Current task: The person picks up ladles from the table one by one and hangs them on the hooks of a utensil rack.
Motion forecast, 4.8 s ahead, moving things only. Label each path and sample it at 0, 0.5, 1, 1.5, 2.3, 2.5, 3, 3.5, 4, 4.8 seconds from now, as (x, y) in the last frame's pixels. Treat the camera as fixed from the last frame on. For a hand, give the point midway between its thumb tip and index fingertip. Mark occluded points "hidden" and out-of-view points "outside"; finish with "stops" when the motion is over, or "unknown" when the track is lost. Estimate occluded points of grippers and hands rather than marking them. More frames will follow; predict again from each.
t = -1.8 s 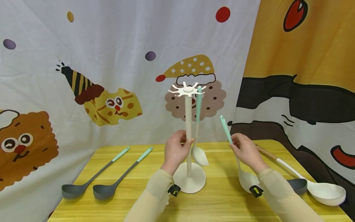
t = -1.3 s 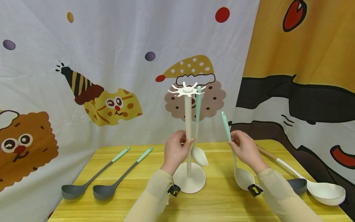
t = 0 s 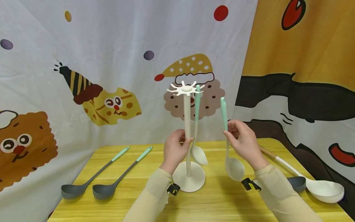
white ladle with mint handle: (227, 140) (225, 137) (222, 134) (220, 134) (214, 134) (213, 134) (211, 135) (208, 135) (206, 135) (205, 134)
right hand: (227, 130) (225, 129) (222, 126) (220, 125) (214, 126) (212, 127) (210, 127) (207, 127) (205, 126) (204, 126)

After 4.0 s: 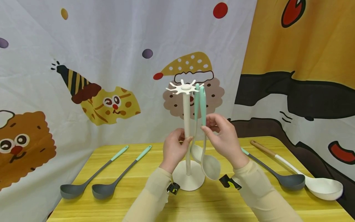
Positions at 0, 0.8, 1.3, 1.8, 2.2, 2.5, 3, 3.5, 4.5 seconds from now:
white ladle with mint handle: (205, 134) (204, 134) (205, 134) (202, 136) (199, 135) (199, 135) stops
right hand: (204, 125) (204, 125) (203, 125) (200, 126) (198, 127) (198, 126) (197, 126) (201, 127) (203, 134)

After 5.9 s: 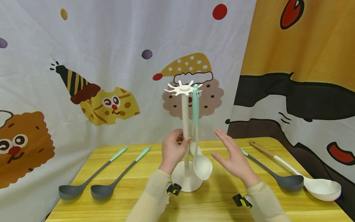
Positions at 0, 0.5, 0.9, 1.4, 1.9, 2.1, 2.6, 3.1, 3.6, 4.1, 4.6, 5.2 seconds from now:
white ladle with mint handle: (197, 133) (199, 129) (197, 122) (193, 117) stops
left hand: (191, 137) (190, 136) (188, 133) (187, 130) (189, 131) (189, 132) (190, 133) (190, 133) (191, 132) (189, 124) stops
right hand: (214, 143) (224, 144) (230, 146) (236, 148) (240, 148) (240, 147) (242, 148) (245, 150) stops

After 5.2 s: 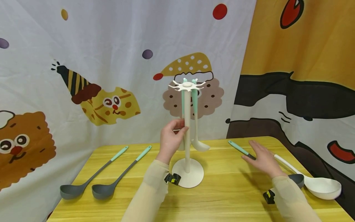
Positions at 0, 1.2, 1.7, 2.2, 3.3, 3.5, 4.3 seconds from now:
gray ladle with mint handle: (250, 155) (250, 155) (250, 155) (250, 155) (265, 166) (264, 166) (255, 159)
right hand: (247, 150) (250, 154) (252, 156) (256, 160) (260, 161) (259, 162) (249, 158)

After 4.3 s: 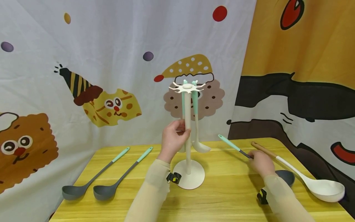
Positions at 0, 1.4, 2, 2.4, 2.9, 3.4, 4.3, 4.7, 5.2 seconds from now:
gray ladle with mint handle: (256, 161) (241, 152) (236, 147) (233, 140) (231, 134) (229, 130) (223, 124) (219, 123) (214, 123)
right hand: (250, 159) (238, 147) (235, 144) (234, 139) (232, 135) (230, 133) (223, 128) (219, 127) (214, 126)

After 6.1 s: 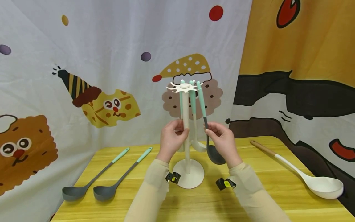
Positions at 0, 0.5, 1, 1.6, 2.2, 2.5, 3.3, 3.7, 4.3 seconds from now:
right hand: (206, 128) (204, 129) (204, 130) (205, 131) (206, 133) (207, 134) (209, 137) (211, 139) (215, 145)

